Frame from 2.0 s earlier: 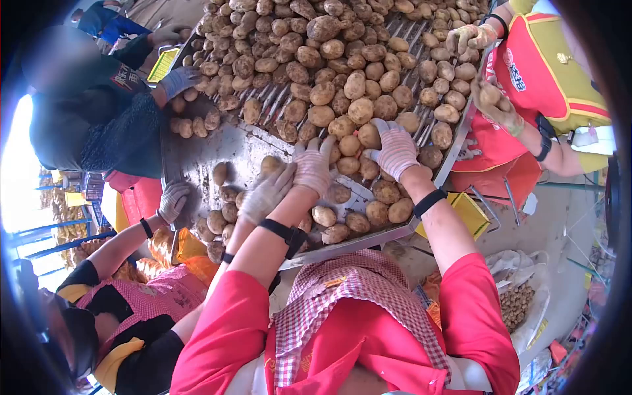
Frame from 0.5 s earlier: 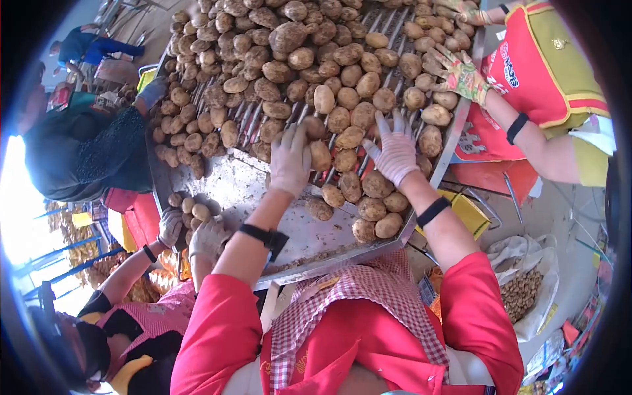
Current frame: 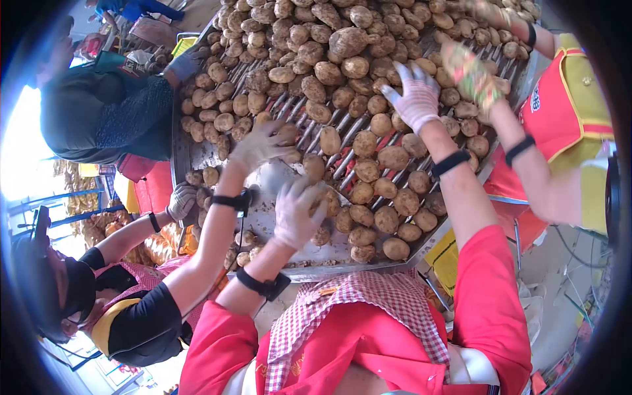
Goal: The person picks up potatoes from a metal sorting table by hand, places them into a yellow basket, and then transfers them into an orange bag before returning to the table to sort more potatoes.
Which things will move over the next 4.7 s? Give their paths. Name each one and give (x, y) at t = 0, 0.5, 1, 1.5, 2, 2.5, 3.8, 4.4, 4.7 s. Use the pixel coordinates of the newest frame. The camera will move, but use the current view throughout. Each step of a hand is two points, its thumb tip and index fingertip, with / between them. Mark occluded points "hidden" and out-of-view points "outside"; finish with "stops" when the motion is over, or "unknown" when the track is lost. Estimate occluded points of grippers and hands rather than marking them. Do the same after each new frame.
handful of brown potatoes: hidden hidden hidden hidden hidden hidden hidden (267, 167) (334, 214)
handful of muddy potatoes: hidden hidden hidden hidden hidden hidden (287, 148) (344, 173) (382, 215)
left hand: (326, 202)/(326, 190) (321, 109)/(320, 75) (268, 123)/(265, 108) (273, 129)/(272, 118) (297, 163)/(295, 142) (275, 210)/(279, 190) (281, 160)/(284, 151) (248, 147)/(277, 142) (327, 211)/(343, 183)
right hand: (385, 88)/(394, 66) (351, 112)/(344, 107) (319, 104)/(327, 91) (354, 121)/(351, 120) (350, 194)/(343, 176) (343, 184)/(338, 174) (292, 157)/(290, 142) (371, 149)/(341, 150) (391, 205)/(374, 194)

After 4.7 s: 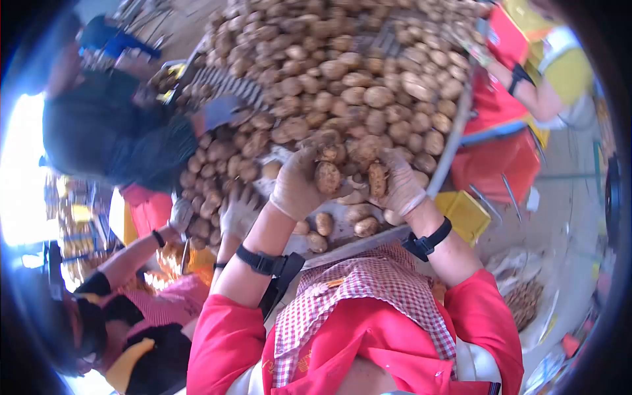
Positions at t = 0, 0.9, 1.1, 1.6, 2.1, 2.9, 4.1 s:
handful of small brown potatoes: hidden hidden hidden hidden hidden (290, 202) (283, 215)
left hand: (324, 162)/(333, 142) (509, 260)/(530, 240) (302, 233)/(305, 214) (300, 270)/(295, 249) (302, 271)/(295, 248) (292, 200)/(294, 192) (264, 199)/(292, 191)
right hand: (377, 154)/(361, 150) (507, 329)/(502, 331) (482, 289)/(480, 292) (414, 210)/(417, 189) (328, 195)/(322, 183) (341, 143)/(341, 125) (313, 184)/(316, 160)

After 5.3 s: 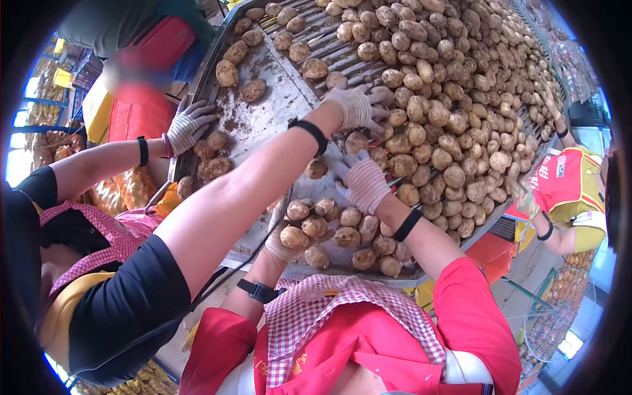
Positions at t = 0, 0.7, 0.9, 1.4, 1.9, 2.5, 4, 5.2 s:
handful of small brown potatoes: (302, 226) (280, 228) (276, 240) (275, 247) (308, 253) (277, 275) (460, 345) hidden
large muddy potato: hidden hidden (278, 180) (281, 179) (327, 168) (292, 180) (429, 353) hidden
left hand: (285, 191)/(318, 192) (256, 203)/(287, 202) (252, 217)/(281, 212) (248, 225)/(276, 222) (284, 228)/(315, 230) (250, 253)/(278, 246) (471, 338)/(466, 343) (331, 263)/(332, 253)
right hand: (339, 179)/(325, 159) (277, 172)/(272, 150) (253, 158)/(244, 147) (274, 172)/(267, 171) (320, 184)/(320, 157) (291, 202)/(287, 182) (442, 364)/(439, 361) (432, 227)/(444, 211)

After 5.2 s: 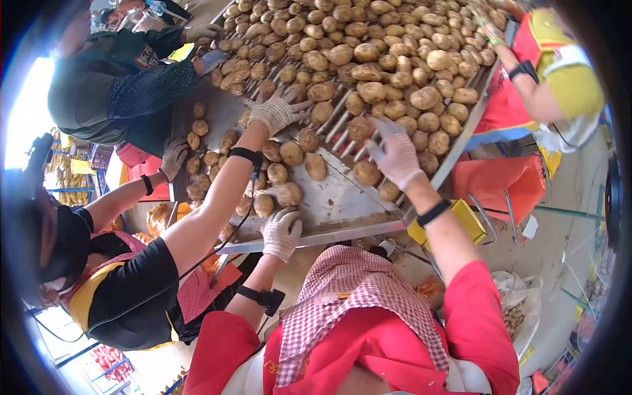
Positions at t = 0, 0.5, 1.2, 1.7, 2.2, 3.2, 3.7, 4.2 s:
left hand: (298, 223)/(298, 214) (286, 104)/(282, 91) (242, 87)/(230, 76) (243, 106)/(244, 97) (278, 128)/(274, 112) (263, 43)/(263, 39) (261, 85)/(260, 82) (297, 68)/(301, 62)
right hand: (372, 146)/(377, 125) (322, 113)/(322, 97) (268, 142)/(266, 137) (262, 145)/(252, 134) (318, 60)/(321, 59) (306, 112)/(296, 110) (314, 120)/(301, 113) (309, 126)/(300, 114)

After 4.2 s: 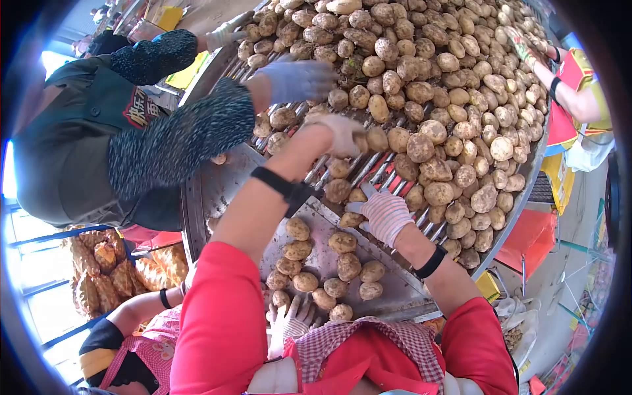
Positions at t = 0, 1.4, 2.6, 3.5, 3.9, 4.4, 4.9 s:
handful of round potatoes: hidden (341, 220) (510, 338) hidden hidden hidden hidden
handful of muddy potatoes: hidden (423, 267) (471, 356) hidden hidden hidden hidden
left hand: (350, 146)/(350, 130) (333, 201)/(356, 198) (504, 348)/(517, 327) (534, 301)/(540, 281) (454, 275)/(464, 255) (415, 212)/(406, 177) (429, 209)/(432, 180)
right hand: (363, 226)/(350, 207) (441, 255)/(419, 246) (483, 355)/(479, 349) (513, 341)/(514, 335) (503, 282)/(516, 266) (444, 254)/(456, 230) (438, 223)/(447, 199)

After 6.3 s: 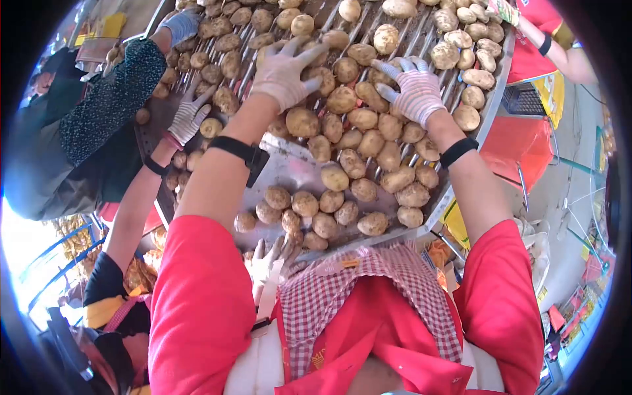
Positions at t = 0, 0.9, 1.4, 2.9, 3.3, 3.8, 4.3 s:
left hand: (316, 78)/(320, 44) (336, 236)/(336, 213) (278, 234)/(273, 221) (236, 197)/(226, 182) (329, 230)/(333, 211) (290, 213)/(293, 200) (287, 133)/(291, 108)
right hand: (379, 86)/(376, 59) (398, 167)/(403, 145) (342, 212)/(328, 191) (393, 190)/(394, 165) (360, 223)/(355, 195) (349, 206)/(340, 185) (373, 147)/(381, 113)

